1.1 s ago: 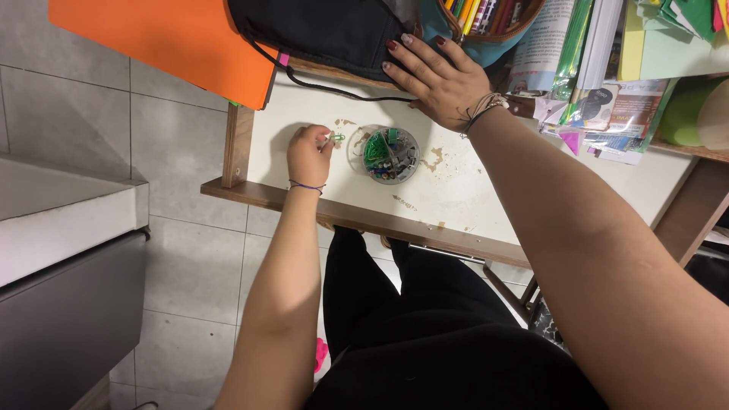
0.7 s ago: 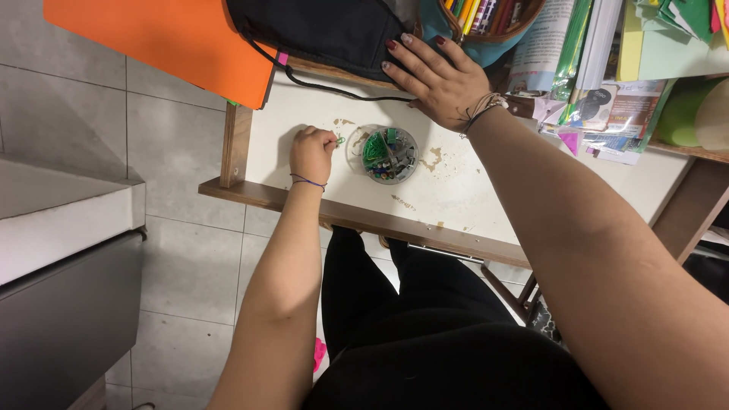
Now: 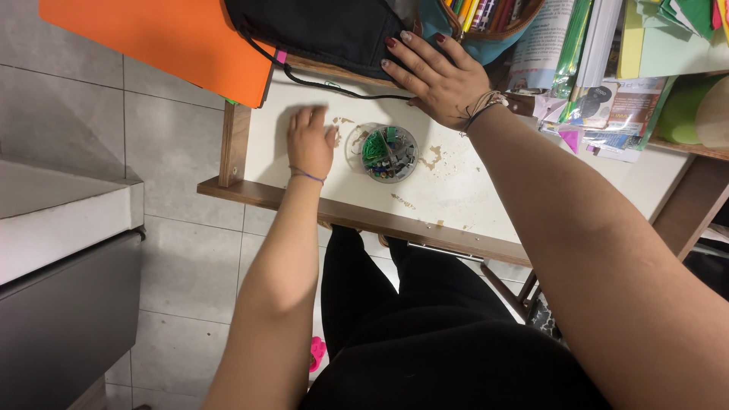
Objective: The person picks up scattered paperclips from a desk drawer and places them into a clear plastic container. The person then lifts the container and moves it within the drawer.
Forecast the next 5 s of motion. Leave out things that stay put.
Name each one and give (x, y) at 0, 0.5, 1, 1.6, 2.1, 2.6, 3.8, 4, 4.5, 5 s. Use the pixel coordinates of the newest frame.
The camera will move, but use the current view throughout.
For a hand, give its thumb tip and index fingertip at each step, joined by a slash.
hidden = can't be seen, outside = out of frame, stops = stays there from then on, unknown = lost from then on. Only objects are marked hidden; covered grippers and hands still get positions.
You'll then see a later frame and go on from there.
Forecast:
round clear plastic container: (388, 154) (388, 154) (388, 154) (388, 154) (388, 154) (388, 154) (388, 154) (388, 154) (387, 156) (400, 231)
green paperclip: hidden hidden (334, 134) (354, 145) hidden hidden hidden hidden hidden hidden
green paperclip: hidden hidden hidden (295, 158) (305, 166) (321, 161) hidden hidden hidden hidden
red paperclip: hidden hidden hidden hidden (321, 170) (321, 170) (336, 162) (375, 147) hidden hidden
left hand: (333, 126)/(326, 107) (329, 139)/(334, 127) (327, 134)/(328, 135) (359, 149)/(353, 147) (296, 166)/(304, 159) (313, 158)/(313, 159) (340, 161)/(330, 162) (368, 151)/(371, 147) (363, 148)/(364, 147) (364, 204)/(376, 172)
right hand: (404, 99)/(384, 61) (402, 97)/(384, 61) (403, 95)/(384, 60) (401, 95)/(383, 60) (404, 97)/(384, 61) (402, 95)/(384, 60) (402, 97)/(383, 62) (405, 100)/(381, 60) (390, 143)/(387, 90) (394, 274)/(439, 178)

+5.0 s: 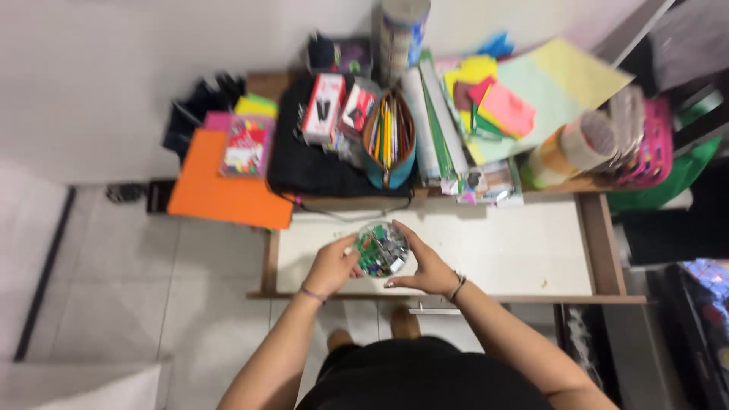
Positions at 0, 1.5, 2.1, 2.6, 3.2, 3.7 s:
round clear plastic container: (380, 249) outside outside outside (431, 265) (290, 270)
left hand: (360, 252)/(363, 235) (541, 403)/(555, 370) outside (671, 409)/(664, 360) (415, 260)/(414, 234) (274, 275)/(267, 252)
right hand: (387, 285)/(394, 218) outside outside outside (457, 311)/(474, 240) (382, 250)/(374, 231)

